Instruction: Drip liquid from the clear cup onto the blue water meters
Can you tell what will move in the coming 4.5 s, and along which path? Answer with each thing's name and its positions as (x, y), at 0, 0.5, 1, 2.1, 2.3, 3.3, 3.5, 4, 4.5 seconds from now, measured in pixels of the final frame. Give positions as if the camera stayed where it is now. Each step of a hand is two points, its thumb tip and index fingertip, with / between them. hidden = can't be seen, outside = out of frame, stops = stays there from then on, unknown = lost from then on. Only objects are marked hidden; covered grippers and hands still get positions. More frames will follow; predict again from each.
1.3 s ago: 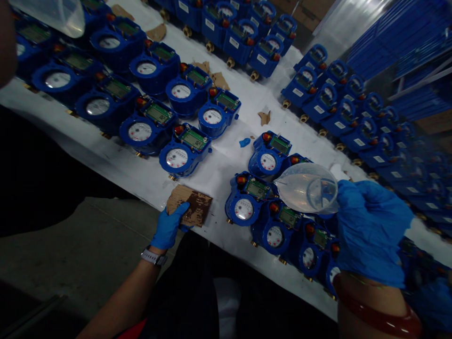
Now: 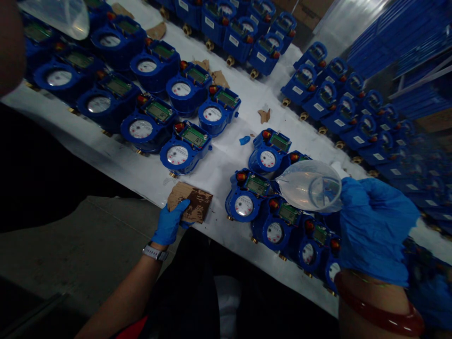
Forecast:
right hand: (343, 185)/(343, 200) (346, 185)/(347, 200) (347, 186)/(348, 201) (347, 186)/(348, 201) (349, 186)/(348, 200) (352, 187)/(353, 203) stops

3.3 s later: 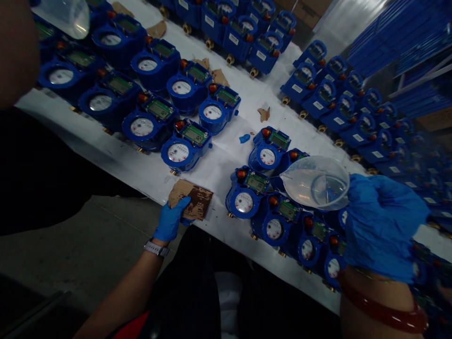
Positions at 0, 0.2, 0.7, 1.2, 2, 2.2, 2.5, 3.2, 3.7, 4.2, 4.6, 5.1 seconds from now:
clear plastic measuring cup: (316, 183) (316, 183) (315, 182) (315, 182) (316, 184) (317, 185) (318, 184) (318, 187) (320, 191) (319, 195) (319, 200) (315, 201)
right hand: (349, 182)/(350, 198) (350, 182)/(350, 198) (348, 181)/(348, 195) (350, 182)/(349, 197) (350, 185)/(349, 200) (354, 186)/(353, 201) (353, 186)/(352, 200) (353, 188)/(352, 201) (357, 193)/(356, 207) (355, 197)/(350, 209) (354, 203)/(351, 215) (350, 204)/(348, 218)

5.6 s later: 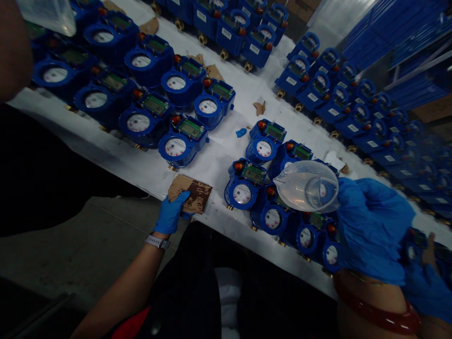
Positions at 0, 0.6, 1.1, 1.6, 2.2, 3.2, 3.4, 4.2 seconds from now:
clear plastic measuring cup: (308, 186) (304, 185) (298, 181) (292, 178) (288, 175) (290, 165) stops
right hand: (339, 186)/(339, 199) (336, 183)/(334, 196) (331, 179)/(329, 192) (324, 176)/(323, 190) (315, 171)/(316, 184) (319, 161)/(320, 175) stops

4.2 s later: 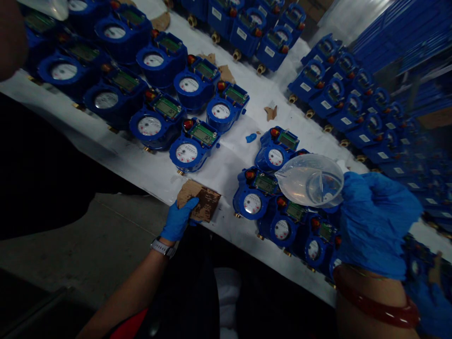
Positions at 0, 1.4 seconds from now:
clear plastic measuring cup: (311, 181) (320, 179)
right hand: (346, 179)/(344, 195) (355, 179)/(353, 194)

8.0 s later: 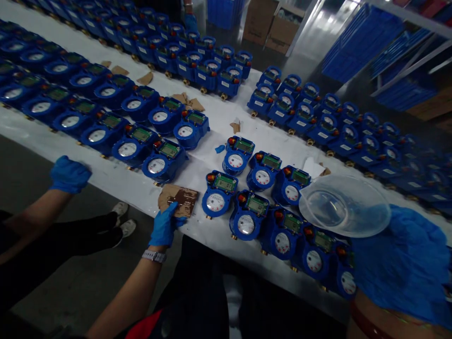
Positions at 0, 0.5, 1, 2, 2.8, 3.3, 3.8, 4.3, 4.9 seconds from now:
clear plastic measuring cup: (344, 205) (322, 199) (299, 193) (294, 200) (288, 198) (284, 197) stops

